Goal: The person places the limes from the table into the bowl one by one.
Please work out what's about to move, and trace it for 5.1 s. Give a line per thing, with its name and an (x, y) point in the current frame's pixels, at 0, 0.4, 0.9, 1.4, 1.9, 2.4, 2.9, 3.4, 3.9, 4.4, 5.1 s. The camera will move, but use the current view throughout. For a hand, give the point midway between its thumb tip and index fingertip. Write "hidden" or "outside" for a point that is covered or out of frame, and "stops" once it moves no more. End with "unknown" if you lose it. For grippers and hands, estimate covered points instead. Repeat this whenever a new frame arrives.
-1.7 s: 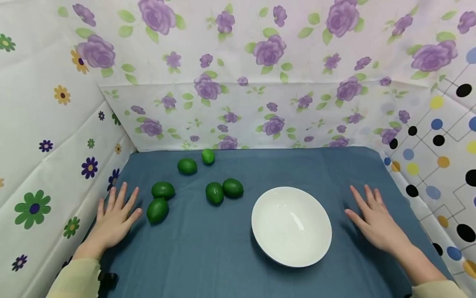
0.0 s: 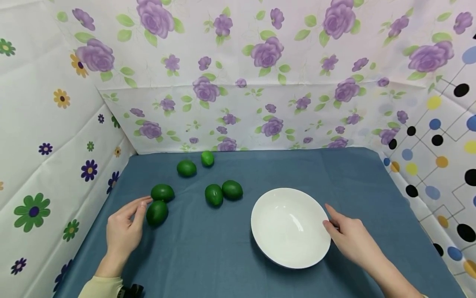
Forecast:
white bowl: (291, 228) (291, 228) (291, 227) (292, 215) (292, 197) (291, 182) (288, 173) stops
right hand: (318, 210) (318, 213) (317, 208) (315, 196) (315, 180) (311, 165) (310, 158) (313, 167) (312, 170) stops

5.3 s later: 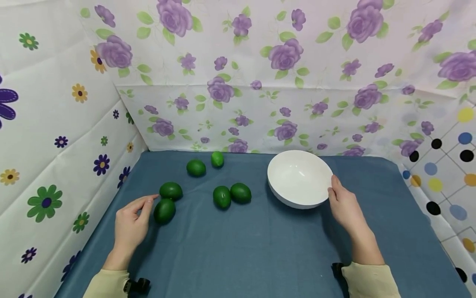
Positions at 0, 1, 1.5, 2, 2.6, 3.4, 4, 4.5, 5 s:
dark green lime: (164, 211) (164, 211) (164, 211) (165, 211) (165, 210) (166, 212) (172, 206) (195, 199) (224, 195)
left hand: (155, 196) (165, 198) (167, 199) (169, 200) (170, 201) (170, 204) (176, 199) (199, 194) (227, 190)
right hand: (325, 179) (327, 179) (327, 179) (324, 180) (314, 197) stops

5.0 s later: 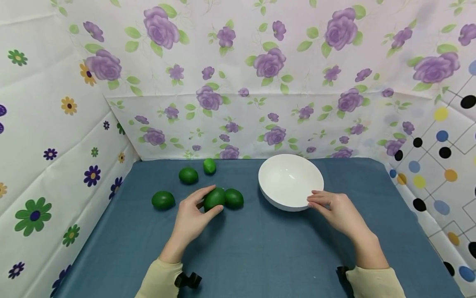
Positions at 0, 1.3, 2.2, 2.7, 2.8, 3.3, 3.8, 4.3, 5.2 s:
dark green lime: (214, 199) (269, 185) (282, 179) (290, 178) (293, 179) (298, 184) (301, 191) stops
left hand: (218, 195) (271, 180) (284, 176) (291, 175) (293, 176) (298, 180) (301, 183) (300, 181) (298, 176)

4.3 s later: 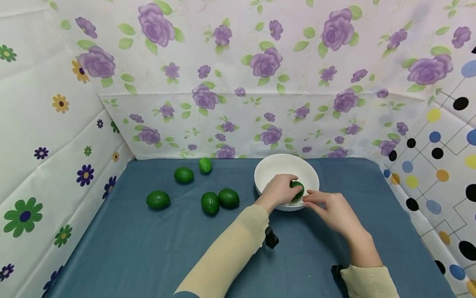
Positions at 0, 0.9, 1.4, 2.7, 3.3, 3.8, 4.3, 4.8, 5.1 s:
left hand: (295, 181) (294, 175) (292, 173) (274, 170) (253, 176) (237, 181) (235, 192) (236, 195) (236, 196)

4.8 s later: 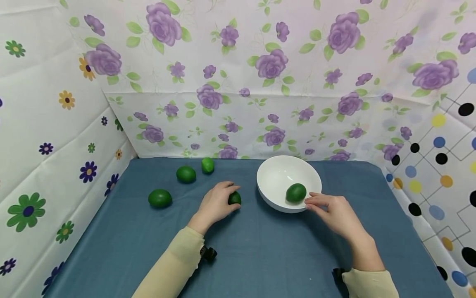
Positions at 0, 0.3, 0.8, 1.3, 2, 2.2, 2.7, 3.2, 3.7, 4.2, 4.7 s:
dark green lime: (232, 199) (233, 200) (234, 201) (234, 202) (234, 202) (234, 202) (235, 201) (235, 200) (237, 197) (239, 190) (239, 189)

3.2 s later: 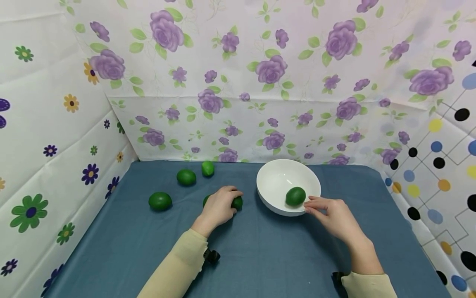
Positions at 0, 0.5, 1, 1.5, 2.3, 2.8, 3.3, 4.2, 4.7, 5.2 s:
dark green lime: (235, 202) (237, 199) (239, 193) (239, 191) (243, 183) (251, 180) (261, 182) (276, 181) (283, 180) (287, 182)
left hand: (237, 200) (239, 197) (241, 190) (241, 189) (245, 181) (253, 179) (263, 180) (278, 181) (283, 180) (286, 181)

